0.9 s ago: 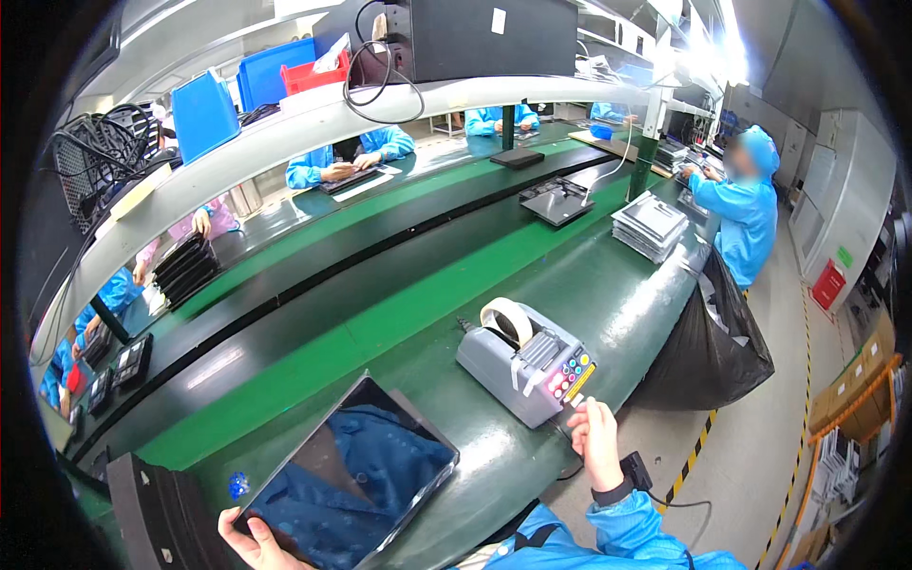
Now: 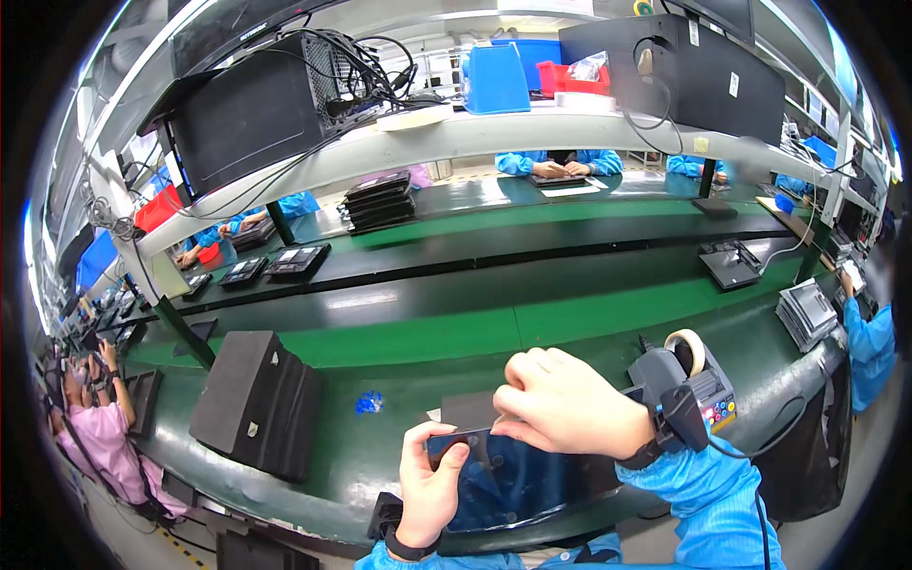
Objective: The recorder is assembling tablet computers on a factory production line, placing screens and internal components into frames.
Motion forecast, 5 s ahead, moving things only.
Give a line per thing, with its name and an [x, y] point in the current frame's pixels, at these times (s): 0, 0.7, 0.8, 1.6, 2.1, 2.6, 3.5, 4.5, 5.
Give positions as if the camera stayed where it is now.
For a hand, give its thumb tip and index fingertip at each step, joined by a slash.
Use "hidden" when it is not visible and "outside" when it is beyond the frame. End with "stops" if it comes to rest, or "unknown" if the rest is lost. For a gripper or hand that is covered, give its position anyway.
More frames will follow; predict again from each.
black Acer tablet: [524, 470] [518, 458] [497, 435] [537, 416] [528, 458] [523, 460] [523, 462] [518, 461] [510, 461]
small piece of white tape: hidden [488, 412] [448, 402] [459, 433] [482, 515] [480, 518] [477, 524] [476, 528] [457, 526]
small piece of white tape: hidden hidden hidden hidden hidden [732, 443] [573, 406] [575, 406] [550, 400]
left hand: [467, 447]/[446, 428] [458, 434]/[439, 418] [419, 424]/[404, 412] [424, 455]/[420, 447] [479, 432]/[472, 432] [468, 435]/[461, 426] [479, 443]/[478, 424] [476, 449]/[472, 430] [453, 434]/[462, 427]
right hand: [505, 428]/[518, 404] [494, 424]/[509, 397] [553, 459]/[559, 450] [563, 435]/[556, 424] [656, 457]/[650, 464] [733, 449]/[726, 451] [577, 411]/[592, 414] [574, 423]/[581, 409] [567, 402]/[551, 428]

